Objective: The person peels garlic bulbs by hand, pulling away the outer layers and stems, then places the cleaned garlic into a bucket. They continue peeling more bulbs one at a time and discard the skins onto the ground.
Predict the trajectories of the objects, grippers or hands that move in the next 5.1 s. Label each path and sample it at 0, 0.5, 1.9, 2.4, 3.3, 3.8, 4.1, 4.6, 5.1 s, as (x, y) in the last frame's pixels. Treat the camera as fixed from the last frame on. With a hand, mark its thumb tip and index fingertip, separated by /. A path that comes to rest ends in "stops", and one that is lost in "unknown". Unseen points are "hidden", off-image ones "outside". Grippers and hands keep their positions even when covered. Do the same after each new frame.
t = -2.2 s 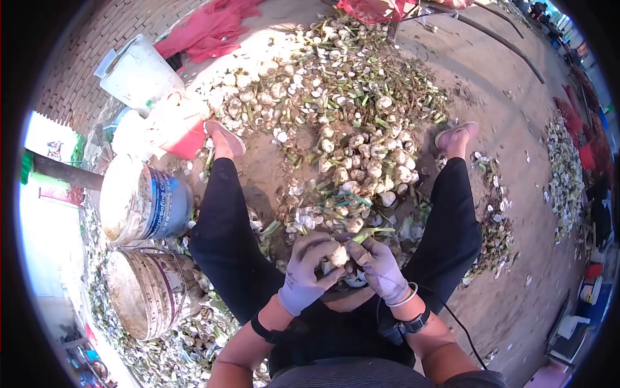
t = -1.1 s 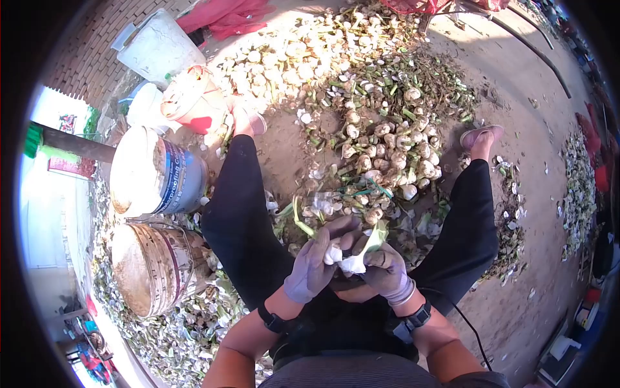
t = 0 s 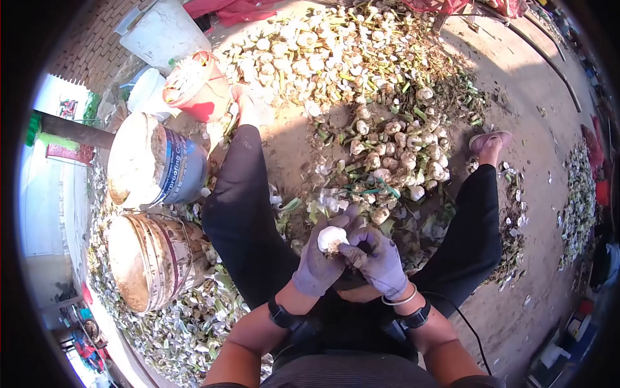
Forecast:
small garlic bulb with long thin stem: (331, 240) (353, 239) (332, 242) (357, 264) (365, 271) (365, 282) (366, 266) (354, 278) (348, 274)
small garlic bulb: hidden hidden hidden hidden (379, 246) (374, 257) (372, 241) (370, 255) (361, 255)
left hand: (317, 218)/(346, 216) (339, 229)/(360, 222) (333, 225)/(340, 217) (369, 247)/(373, 246) (380, 258)/(383, 235) (377, 267)/(374, 247) (371, 247)/(367, 231) (364, 254)/(366, 242) (356, 250)/(370, 244)
right hand: (344, 254)/(350, 247) (350, 258)/(359, 232) (363, 247)/(363, 237) (360, 230)/(362, 215) (397, 226)/(384, 224) (393, 252)/(382, 248) (391, 252)/(390, 237) (391, 258)/(388, 246) (419, 244)/(408, 235)

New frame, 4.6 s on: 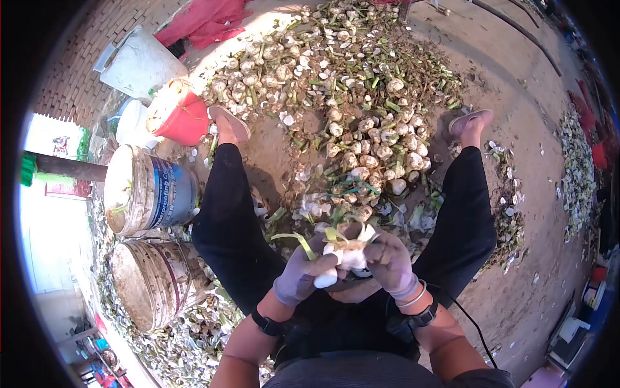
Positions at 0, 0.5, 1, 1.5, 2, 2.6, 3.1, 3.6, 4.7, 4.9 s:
small garlic bulb with long thin stem: (325, 278) (318, 275) (317, 246) (315, 249) (311, 302) (305, 280) (296, 264) (141, 197) hidden hidden
garlic bulb with green stem: hidden hidden hidden (331, 223) (327, 266) (328, 255) (305, 235) (130, 173) hidden hidden
left hand: (331, 254)/(335, 243) (321, 251)/(339, 244) (326, 249)/(317, 222) (342, 243)/(326, 205) (327, 279)/(327, 252) (319, 258)/(324, 238) (312, 248)/(309, 222) (127, 189)/(132, 177) (340, 258)/(345, 249) (335, 262)/(343, 259)
right hand: (362, 255)/(356, 244) (393, 238)/(381, 231) (392, 145)/(403, 130) (353, 205)/(343, 210) (351, 264)/(343, 250) (367, 250)/(347, 244) (346, 255)/(343, 247) (383, 139)/(379, 129) (358, 235)/(341, 232) (347, 238)/(334, 236)

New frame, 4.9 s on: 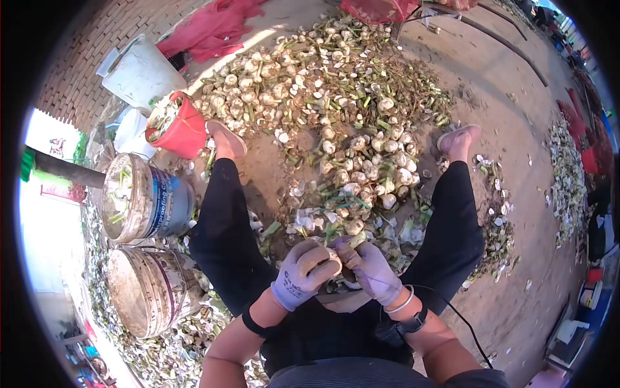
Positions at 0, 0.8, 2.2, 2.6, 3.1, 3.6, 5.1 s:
small garlic bulb with short green stem: (332, 262) (329, 256) (343, 258) (333, 283) (322, 270) (311, 269) (232, 258)
garlic bulb with green stem: (388, 201) (388, 201) (356, 235) (347, 260) (332, 244) (332, 268) (227, 233)
left hand: (329, 269)/(337, 264) (324, 253)/(337, 237) (353, 243)/(350, 218) (342, 270)/(345, 252) (333, 259)/(331, 237) (321, 250)/(323, 244) (216, 238)/(226, 229)
right hand: (341, 245)/(328, 244) (366, 245)/(353, 243) (375, 218)/(354, 219) (365, 236)/(347, 238) (360, 246)/(355, 236) (374, 253)/(356, 242) (357, 226)/(356, 220)

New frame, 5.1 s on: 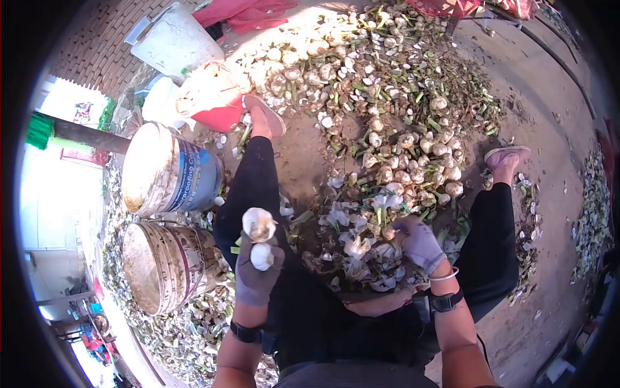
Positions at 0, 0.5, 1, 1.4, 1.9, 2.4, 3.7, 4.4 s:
small garlic bulb with short green stem: (262, 256) (253, 266) (267, 256) (360, 278) (346, 298) (338, 302) (314, 297) (157, 265)
large garlic bulb with thick stem: (453, 188) (453, 188) (453, 188) (370, 247) (360, 261) (358, 275) (348, 279) (135, 249)
left hand: (246, 232)/(258, 223) (258, 252)/(258, 235) (259, 228)/(263, 214) (384, 277)/(381, 232) (366, 291)/(365, 260) (340, 273)/(366, 266) (337, 294)/(337, 279) (142, 260)/(146, 246)
right hand: (398, 234)/(397, 227) (381, 204)/(382, 193) (448, 203)/(453, 203) (424, 249)/(413, 244) (390, 273)/(385, 274) (412, 265)/(389, 254) (371, 282)/(378, 275) (433, 183)/(434, 176)

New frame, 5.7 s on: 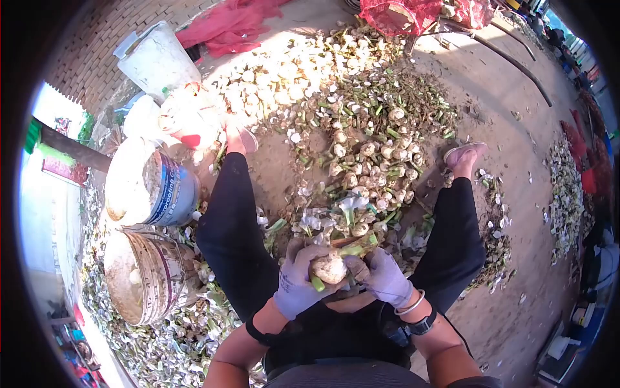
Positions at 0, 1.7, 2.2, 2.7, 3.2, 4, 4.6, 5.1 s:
small garlic bulb with short green stem: (319, 283) (254, 251) (223, 248) (304, 264) (325, 278) (312, 289) (306, 280) (264, 283)
garlic bulb with green stem: (329, 268) (253, 224) hidden hidden hidden hidden hidden hidden
garlic bulb with long stem: (359, 229) (359, 229) (359, 229) (359, 229) (330, 243) (326, 263) (328, 282) (283, 268)
left hand: (340, 278)/(327, 248) (233, 233)/(246, 222) (217, 226)/(212, 213) (305, 250)/(304, 235) (327, 254)/(328, 242) (308, 261)/(322, 260) (320, 271)/(317, 264) (261, 265)/(274, 251)
right hand: (349, 258)/(342, 254) (310, 289)/(300, 282) (382, 179)/(381, 177) (377, 226)/(376, 225) (342, 241)/(337, 236) (354, 257)/(346, 253) (362, 268)/(344, 264) (407, 280)/(396, 290)

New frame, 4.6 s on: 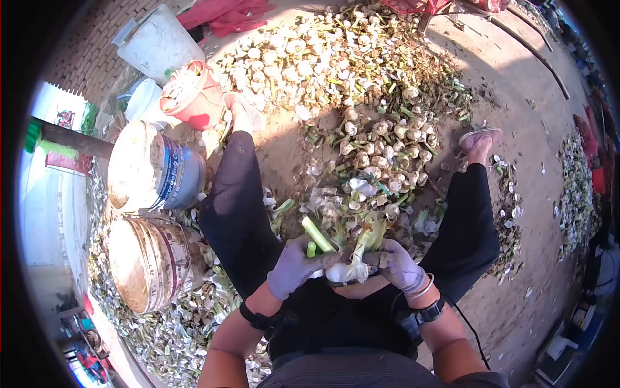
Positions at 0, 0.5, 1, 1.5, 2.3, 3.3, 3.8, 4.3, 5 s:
small garlic bulb with short green stem: (315, 267) (269, 272) (141, 290) (295, 255) (313, 270) (324, 277) (324, 274) (329, 274) (310, 252)
garlic bulb with long stem: (338, 271) (290, 256) (115, 270) (130, 258) hidden hidden hidden hidden hidden
small garlic bulb: hidden hidden hidden (309, 233) (328, 254) (338, 251) (335, 252) (341, 247) (326, 232)
left hand: (329, 257)/(326, 249) (266, 252)/(281, 236) (131, 283)/(127, 267) (316, 253)/(297, 225) (337, 270)/(320, 242) (331, 259)/(334, 239) (342, 266)/(327, 242) (336, 259)/(342, 231) (302, 230)/(322, 224)
right hand: (375, 259)/(355, 251) (421, 271)/(409, 281) (333, 223)/(330, 218) (316, 217)/(314, 219) (347, 252)/(342, 250) (369, 246)/(360, 235) (347, 263)/(356, 248) (370, 229)/(363, 220) (391, 222)/(393, 219)

